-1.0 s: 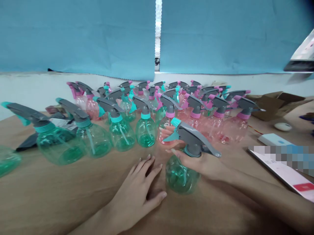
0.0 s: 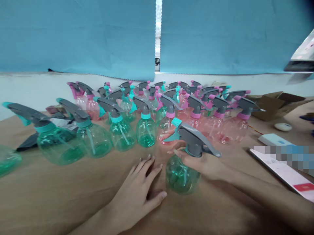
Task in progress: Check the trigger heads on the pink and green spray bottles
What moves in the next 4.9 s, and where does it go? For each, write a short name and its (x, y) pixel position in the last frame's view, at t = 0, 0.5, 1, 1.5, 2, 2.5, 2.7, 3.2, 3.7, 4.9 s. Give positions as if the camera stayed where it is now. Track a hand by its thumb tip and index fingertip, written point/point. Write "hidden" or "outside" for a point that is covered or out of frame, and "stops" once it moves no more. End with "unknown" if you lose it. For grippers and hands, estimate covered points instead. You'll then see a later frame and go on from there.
green spray bottle with grey trigger head: (186, 161) (189, 162) (187, 162) (186, 165) (134, 185) (16, 213) outside (6, 173) (14, 160) (16, 150)
green spray bottle with grey trigger head: (54, 138) (54, 138) (54, 138) (54, 138) (54, 138) (54, 138) (54, 138) (54, 138) (53, 147) (50, 188)
left hand: (163, 193)/(163, 167) (163, 192)/(162, 167) (163, 193)/(163, 167) (164, 195)/(162, 166) (136, 218)/(133, 176) (42, 228)/(10, 203) (1, 229)/outside (14, 181)/outside (23, 166)/outside (51, 218)/(28, 182)
right hand: (178, 153)/(171, 156) (181, 156)/(178, 160) (174, 152)/(163, 139) (172, 152)/(172, 153) (118, 170)/(121, 166) outside outside (18, 138)/(34, 118) (32, 129)/(53, 120) outside/(24, 159)

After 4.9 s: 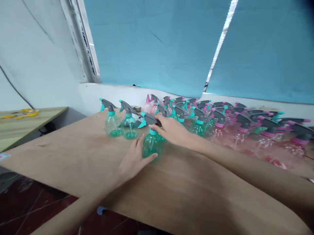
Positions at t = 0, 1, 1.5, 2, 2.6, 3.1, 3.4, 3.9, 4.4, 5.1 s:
green spray bottle with grey trigger head: (153, 141) (229, 159) (234, 156) (240, 154) stops
left hand: (156, 153)/(147, 134) (239, 183)/(226, 149) (219, 179)/(213, 149) (213, 170)/(208, 154) (210, 167)/(207, 154) (209, 166)/(206, 153) unknown
right hand: (152, 125)/(154, 122) (227, 147)/(220, 133) unknown

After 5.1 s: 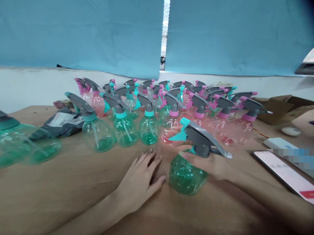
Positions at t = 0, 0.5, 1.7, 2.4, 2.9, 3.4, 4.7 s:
right hand: (181, 153)/(178, 160) (181, 151)/(180, 161) (178, 151)/(176, 157) (178, 150)/(176, 154) (183, 151)/(185, 156) (179, 150)/(169, 138) (176, 151)/(166, 143)

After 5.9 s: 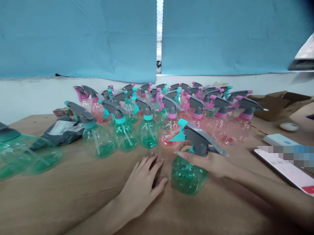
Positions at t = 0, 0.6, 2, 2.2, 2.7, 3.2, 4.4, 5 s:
green spray bottle with grey trigger head: (192, 161) (192, 160) (191, 159) (192, 158) (191, 157) (191, 156) (187, 156) (133, 175)
left hand: (164, 179)/(164, 161) (164, 179)/(164, 160) (163, 179)/(163, 161) (162, 179)/(163, 161) (163, 179)/(164, 161) (162, 179)/(163, 161) (165, 186)/(166, 160) (139, 202)/(128, 168)
right hand: (179, 152)/(183, 162) (177, 151)/(178, 159) (177, 153)/(171, 146) (178, 155)/(169, 141) (178, 155)/(170, 131) (180, 154)/(177, 147) (170, 153)/(164, 126) (105, 177)/(110, 143)

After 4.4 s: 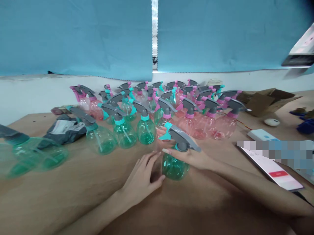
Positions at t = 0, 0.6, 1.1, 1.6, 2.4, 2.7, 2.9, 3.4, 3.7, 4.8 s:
green spray bottle with grey trigger head: (177, 154) (137, 168) (87, 180) (66, 160) (72, 147) (70, 144) stops
green spray bottle with grey head and pale teal collar: (98, 134) (98, 134) (98, 134) (98, 134) (95, 140) (94, 142) (92, 150) (112, 174) (137, 173) hidden
left hand: (161, 176)/(162, 156) (140, 190)/(129, 164) (94, 195)/(81, 174) (66, 172)/(51, 157) (73, 157)/(56, 142) (65, 184)/(57, 165) (74, 202)/(75, 180) (115, 199)/(101, 167) (141, 198)/(130, 163) (160, 182)/(156, 152)
right hand: (164, 152)/(159, 129) (112, 173)/(112, 145) (48, 203)/(50, 161) (56, 141)/(65, 126) (82, 129)/(94, 120) (81, 131)/(93, 123) (75, 138)/(91, 128) (88, 170)/(106, 158) (120, 193)/(127, 159) unknown

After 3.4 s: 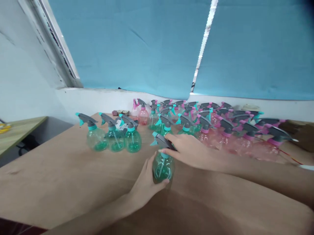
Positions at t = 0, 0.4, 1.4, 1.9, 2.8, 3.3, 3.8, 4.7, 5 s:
green spray bottle with grey head and pale teal collar: (163, 161) (182, 166) hidden hidden (214, 159) stops
left hand: (166, 180)/(158, 153) (186, 186)/(178, 157) (197, 182)/(194, 155) unknown
right hand: (162, 150)/(168, 147) (189, 166)/(184, 150) unknown

